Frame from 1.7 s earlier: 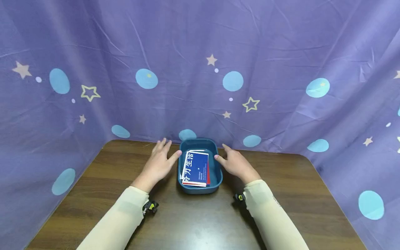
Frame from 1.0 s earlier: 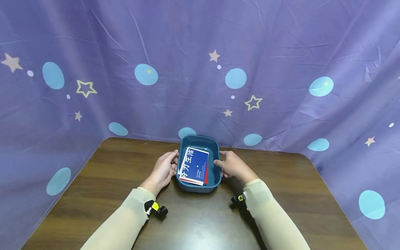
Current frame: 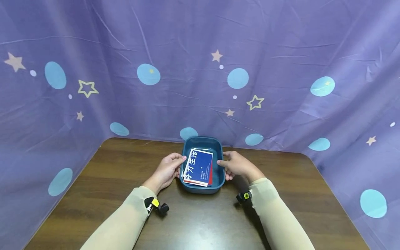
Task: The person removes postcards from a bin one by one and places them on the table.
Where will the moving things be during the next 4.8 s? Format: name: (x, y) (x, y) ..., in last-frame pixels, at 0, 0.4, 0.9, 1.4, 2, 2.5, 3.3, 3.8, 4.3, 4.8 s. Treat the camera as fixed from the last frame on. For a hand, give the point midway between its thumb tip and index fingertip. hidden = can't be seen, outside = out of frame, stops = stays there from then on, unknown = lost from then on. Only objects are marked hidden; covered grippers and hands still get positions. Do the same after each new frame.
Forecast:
blue postcard with white characters: (198, 167) (198, 167) (198, 167) (196, 167) (198, 168) (198, 160) (209, 152) (245, 150) (242, 167) (241, 170)
right hand: (214, 157) (220, 148) (197, 152) (191, 160) (195, 162) (197, 149) (208, 139) (244, 145) (240, 161) (240, 164)

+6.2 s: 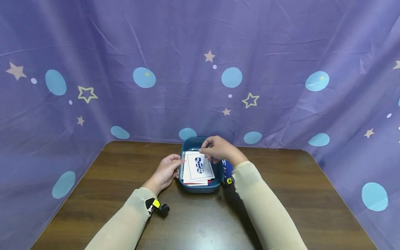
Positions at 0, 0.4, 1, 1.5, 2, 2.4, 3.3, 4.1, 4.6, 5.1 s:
white postcard with blue emblem: (199, 165) (199, 165) (198, 164) (195, 162) (202, 152) (231, 149) (234, 165) stops
right hand: (196, 152) (194, 152) (195, 157) (196, 153) (201, 143) (233, 144) (239, 162) (239, 155) stops

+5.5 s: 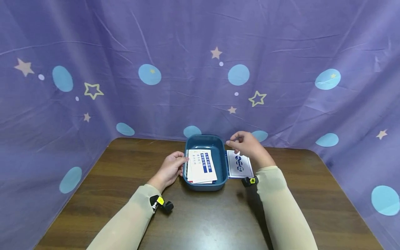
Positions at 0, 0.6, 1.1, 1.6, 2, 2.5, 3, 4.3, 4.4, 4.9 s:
white postcard with blue text bars: (202, 166) (202, 166) (202, 166) (207, 159) (224, 151) (249, 152) (246, 161) (244, 164) (244, 164) (243, 161)
right hand: (224, 143) (199, 156) (199, 158) (204, 144) (225, 142) (249, 147) (246, 155) (247, 156) (246, 154) (224, 142)

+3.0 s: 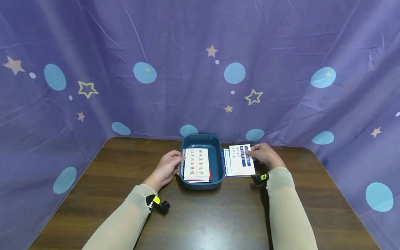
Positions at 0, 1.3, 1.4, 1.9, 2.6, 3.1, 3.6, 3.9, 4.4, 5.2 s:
white postcard with red calligraphy: (197, 164) (197, 164) (197, 164) (197, 164) (197, 164) (196, 165) (195, 161) (198, 154) (223, 142) (246, 158)
right hand: (242, 154) (244, 154) (243, 152) (220, 141) (194, 154) (194, 154) (194, 145) (200, 143) (228, 138) (248, 152)

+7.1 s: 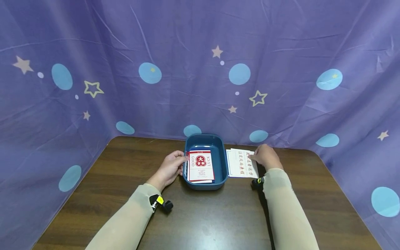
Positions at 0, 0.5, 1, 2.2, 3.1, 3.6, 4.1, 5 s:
red and white good luck postcard: (201, 165) (201, 165) (201, 165) (199, 167) (223, 152) (244, 154) (249, 162) (248, 164)
right hand: (248, 158) (245, 155) (225, 146) (197, 154) (227, 141) (245, 144) (250, 151) (250, 154)

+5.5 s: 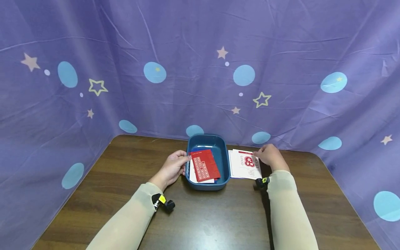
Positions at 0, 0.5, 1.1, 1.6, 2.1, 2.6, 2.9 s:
right hand: (252, 155) (229, 146) (198, 151) (198, 157) (200, 154) (201, 147) (203, 147)

